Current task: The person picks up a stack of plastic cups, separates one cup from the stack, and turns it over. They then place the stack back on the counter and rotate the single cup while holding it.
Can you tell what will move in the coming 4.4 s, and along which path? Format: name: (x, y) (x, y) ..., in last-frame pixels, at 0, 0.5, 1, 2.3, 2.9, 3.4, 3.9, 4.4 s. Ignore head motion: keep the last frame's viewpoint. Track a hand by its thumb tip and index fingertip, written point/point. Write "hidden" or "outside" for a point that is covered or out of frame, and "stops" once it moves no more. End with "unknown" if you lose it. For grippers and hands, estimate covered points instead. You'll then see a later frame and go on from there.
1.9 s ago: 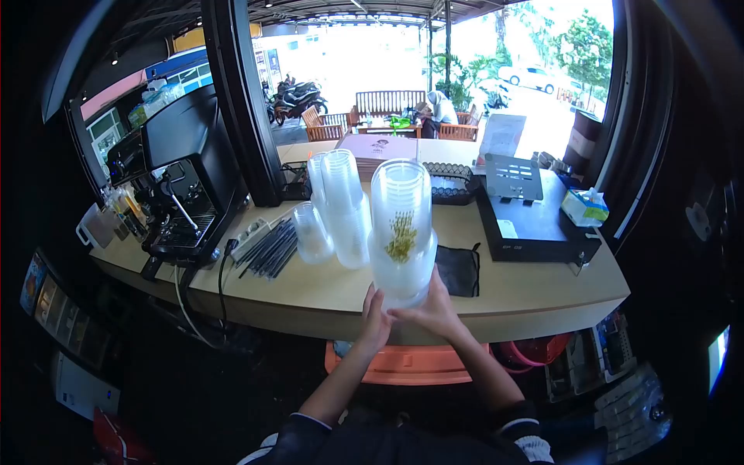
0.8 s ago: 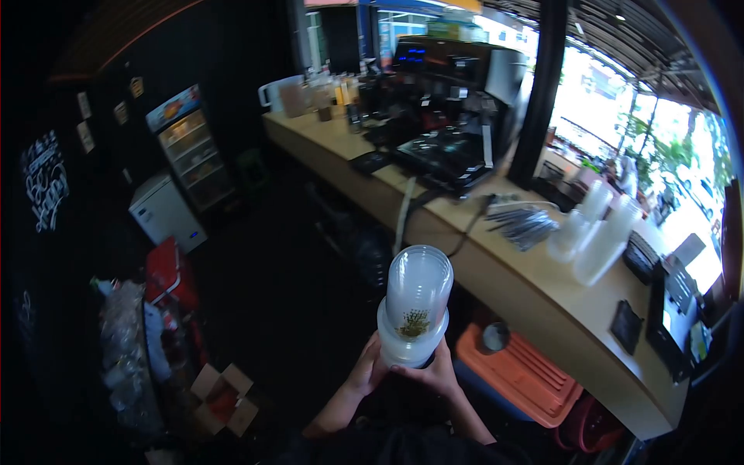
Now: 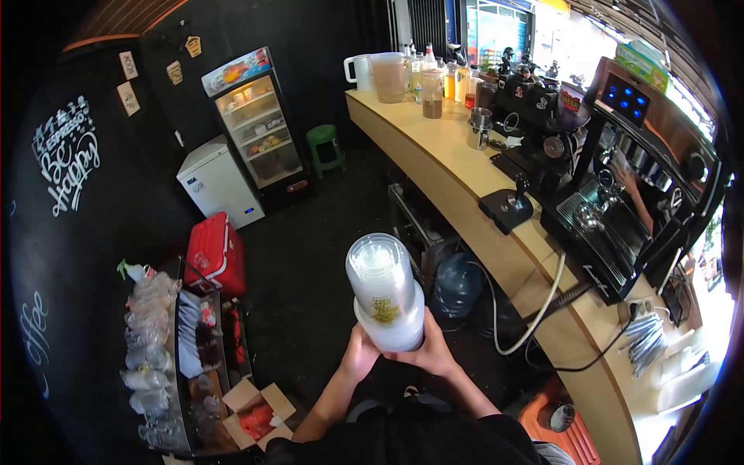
tall stack of clear plastic cups: (386, 295) (385, 199) (411, 137) (454, 103) stops
left hand: (357, 317)/(382, 305) (361, 211)/(379, 213) (395, 170)/(399, 149) (443, 126)/(444, 107) (443, 107)/(448, 93) (443, 105)/(443, 88) (443, 104)/(443, 88) (435, 79)/(434, 63)
right hand: (390, 355)/(407, 301) (372, 228)/(394, 202) (389, 153)/(412, 140) (435, 104)/(463, 89) (435, 95)/(458, 83) (435, 92)/(455, 82) (438, 77)/(457, 68) (444, 83)/(466, 75)

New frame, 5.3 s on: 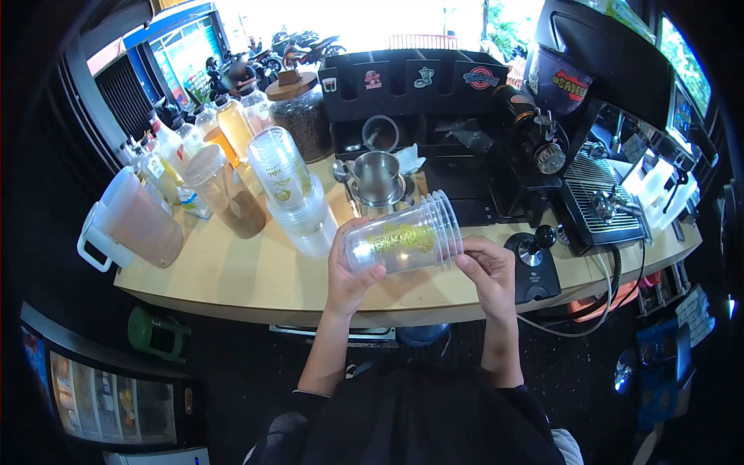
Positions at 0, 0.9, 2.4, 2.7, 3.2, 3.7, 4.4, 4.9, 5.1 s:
short stack of yellow-printed clear cups: (402, 238) (409, 267) (434, 260) (423, 247) (390, 156) (341, 16) (341, 53) (347, 75) (348, 77)
left hand: (385, 268)/(365, 221) (394, 295)/(371, 249) (437, 290)/(400, 238) (394, 266)/(381, 232) (376, 175)/(319, 110) (339, 14)/outside (348, 48)/(346, 24) (347, 73)/(347, 53) (342, 58)/(340, 35)
right hand: (455, 259)/(448, 247) (466, 284)/(459, 272) (486, 268)/(466, 266) (468, 261)/(460, 249) (434, 198)/(430, 170) (383, 81)/(393, 61) (373, 91)/(378, 75) (376, 95)/(379, 77) (369, 98)/(371, 77)

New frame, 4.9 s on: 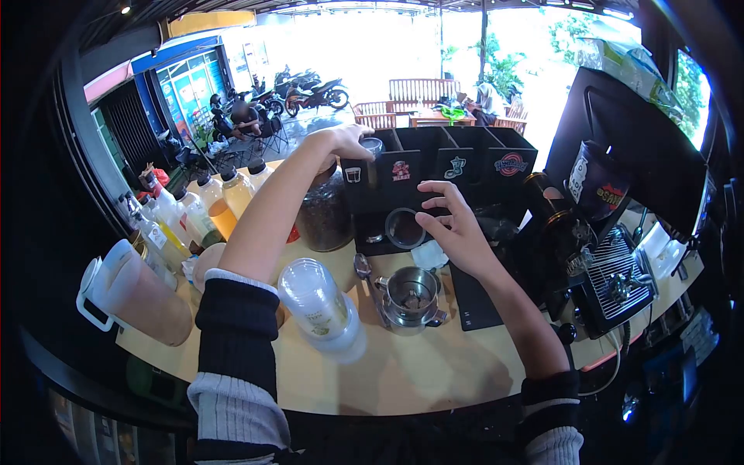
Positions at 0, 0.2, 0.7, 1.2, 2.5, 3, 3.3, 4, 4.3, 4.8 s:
tall stack of clear plastic cups: (322, 309) (322, 309) (322, 309) (329, 337) (326, 333) stops
left hand: (373, 161)/(370, 132) (371, 148)/(366, 114) (308, 349)/(268, 333) (351, 348)/(298, 311) (346, 344)/(292, 310) (344, 344)/(290, 311) (344, 345)/(290, 310) (344, 346)/(302, 316) stops
right hand: (420, 218)/(421, 190) (417, 230)/(417, 198) (364, 385)/(365, 340) (347, 372)/(362, 320) (352, 374)/(362, 326) (350, 379)/(360, 334) (353, 377)/(362, 332) (355, 377)/(358, 338) (358, 372)/(359, 337) (363, 364)/(357, 337)

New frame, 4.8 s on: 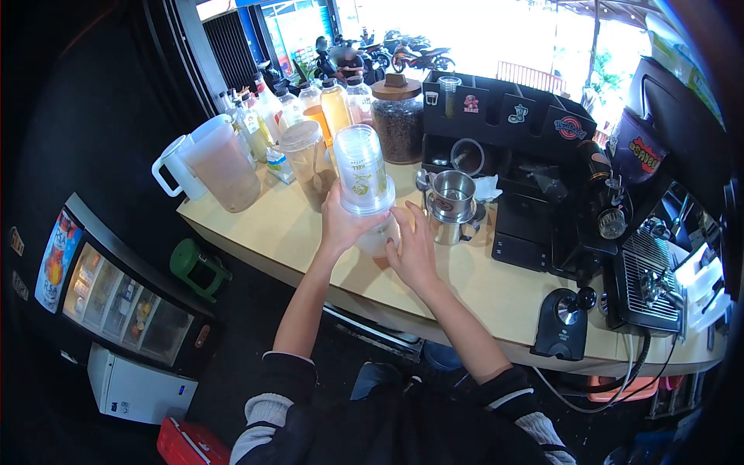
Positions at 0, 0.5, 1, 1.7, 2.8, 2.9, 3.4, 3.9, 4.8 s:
tall stack of clear plastic cups: (367, 194) (365, 223) (357, 206) stops
short stack of yellow-printed clear cups: (363, 171) (331, 148) (314, 201) (442, 285) (455, 270) (454, 271) (450, 280) (455, 280) (458, 280)
left hand: (385, 213)/(357, 182) (368, 192)/(336, 156) (379, 254)/(347, 204) (430, 304)/(416, 262) (432, 292)/(421, 249) (429, 297)/(420, 251) (409, 300)/(402, 259) (419, 306)/(410, 265) (437, 307)/(428, 264)
right hand: (392, 240)/(396, 207) (388, 240)/(391, 211) (381, 256)/(378, 227) (492, 291)/(483, 294) (497, 288)/(501, 273) (498, 289)/(502, 275) (511, 291)/(509, 277) (509, 290)/(510, 268) (502, 291)/(505, 267)

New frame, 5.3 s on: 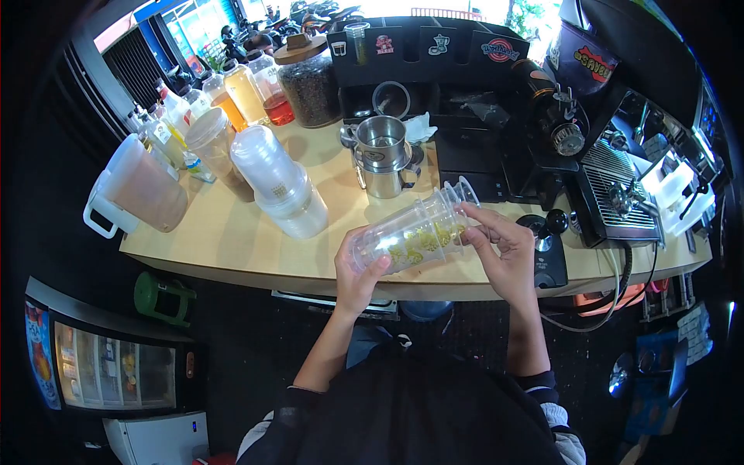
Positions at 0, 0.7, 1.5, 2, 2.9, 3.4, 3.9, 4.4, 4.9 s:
short stack of yellow-printed clear cups: (413, 231) (414, 232) (413, 230) (425, 214) (395, 106) (366, 12) outside outside (408, 25)
left hand: (387, 257)/(377, 230) (399, 253)/(388, 232) (392, 235)/(396, 232) (413, 242)/(381, 210) (388, 118)/(347, 51) (366, 7)/outside (332, 16)/outside (359, 33)/(357, 13) (359, 39)/(356, 19)
right hand: (467, 232)/(463, 206) (462, 233)/(459, 199) (455, 239)/(454, 199) (464, 217)/(478, 171) (428, 151)/(447, 98) (353, 21)/outside outside outside (403, 31)/(408, 8)

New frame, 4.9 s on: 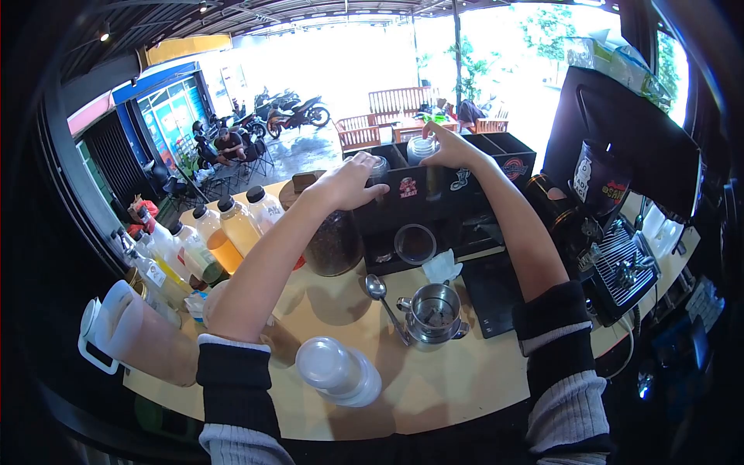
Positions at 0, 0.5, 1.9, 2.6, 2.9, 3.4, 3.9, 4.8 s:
tall stack of clear plastic cups: (338, 372) (338, 372) (337, 368) (347, 391) (344, 380) (338, 371) stops
short stack of plain clear cups: hidden hidden (329, 359) (320, 345) (311, 319) (408, 324) (455, 408) (499, 391)
left hand: (387, 188)/(375, 157) (383, 184)/(368, 149) (365, 394)/(320, 366) (364, 393)/(314, 362) (365, 394)/(309, 364) (366, 398)/(304, 382) (443, 420)/(407, 388) (508, 400)/(480, 355)
right hand: (424, 166)/(424, 135) (427, 162)/(430, 149) (353, 408)/(336, 336) (339, 398)/(325, 343) (330, 384)/(315, 322) (427, 386)/(408, 318) (492, 426)/(496, 376) (515, 395)/(535, 349)

